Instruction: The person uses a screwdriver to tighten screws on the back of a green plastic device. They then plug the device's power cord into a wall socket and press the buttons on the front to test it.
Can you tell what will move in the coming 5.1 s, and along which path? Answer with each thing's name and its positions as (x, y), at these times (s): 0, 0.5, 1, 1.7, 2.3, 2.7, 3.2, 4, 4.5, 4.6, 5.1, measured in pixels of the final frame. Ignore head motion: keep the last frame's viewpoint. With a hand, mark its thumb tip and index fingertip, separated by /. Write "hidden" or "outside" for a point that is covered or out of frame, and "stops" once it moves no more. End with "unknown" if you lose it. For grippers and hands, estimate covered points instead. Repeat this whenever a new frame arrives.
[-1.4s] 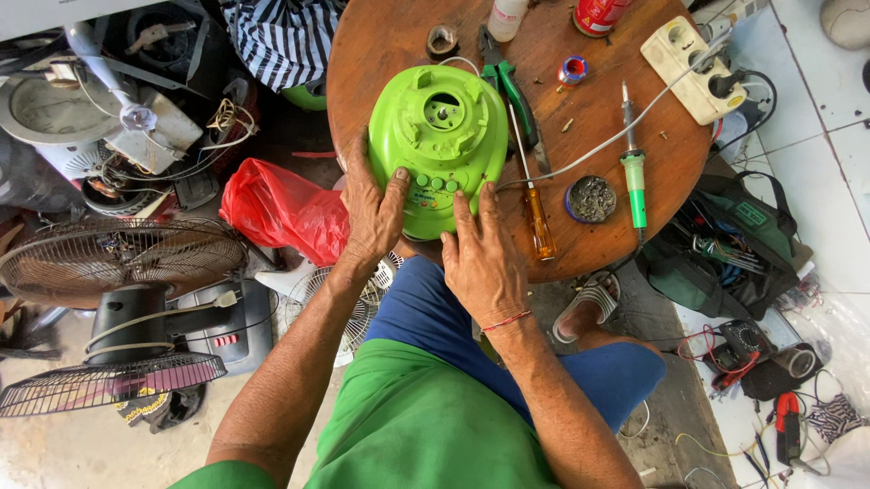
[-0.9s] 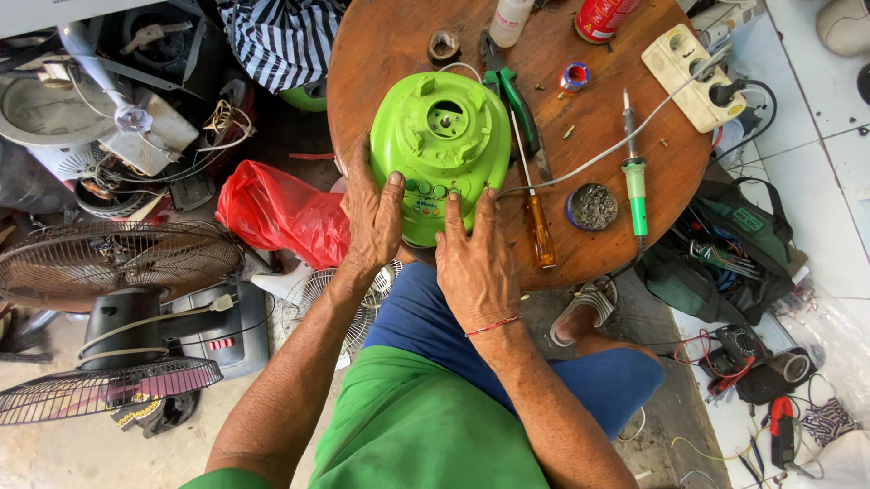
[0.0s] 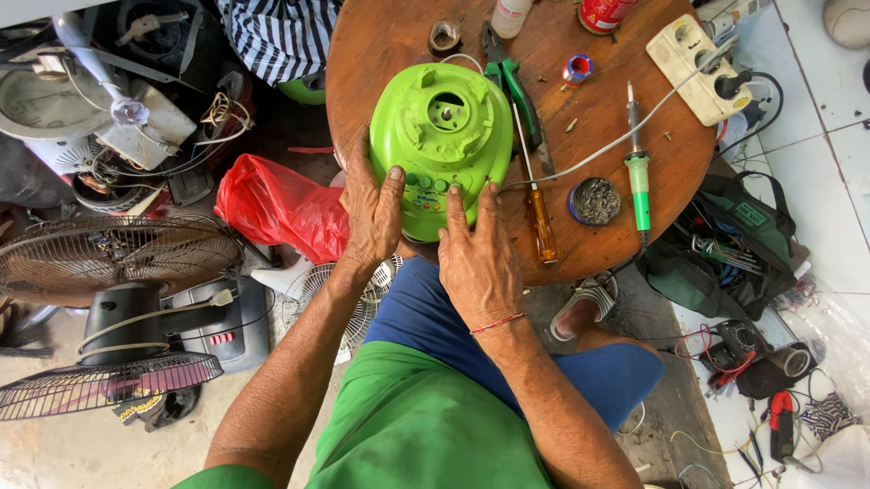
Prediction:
left hand: (398, 166)/(366, 126) (397, 167)/(364, 127) (400, 168)/(366, 127) (429, 177)/(365, 123) (406, 170)/(366, 126) stops

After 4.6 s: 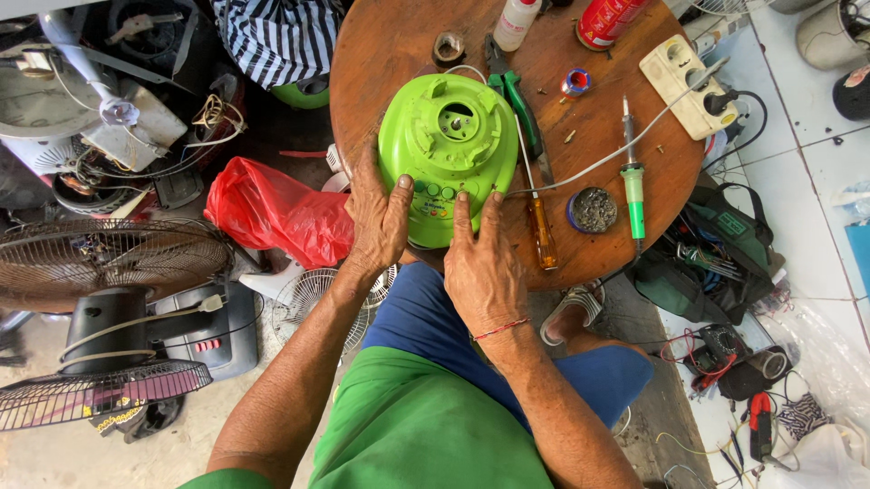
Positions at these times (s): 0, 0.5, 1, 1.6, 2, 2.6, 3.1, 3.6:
left hand: (408, 174)/(371, 135) (408, 175)/(371, 136) (407, 175)/(370, 135) (405, 174)/(372, 135) (405, 171)/(373, 129) (416, 179)/(372, 135) (338, 262)/(314, 229) (403, 341)/(392, 328)
right hand: (458, 243)/(464, 195) (451, 246)/(452, 192) (449, 245)/(450, 193) (444, 246)/(436, 189) (447, 249)/(443, 185) (446, 252)/(446, 189) (472, 361)/(462, 327) (800, 167)/(787, 153)

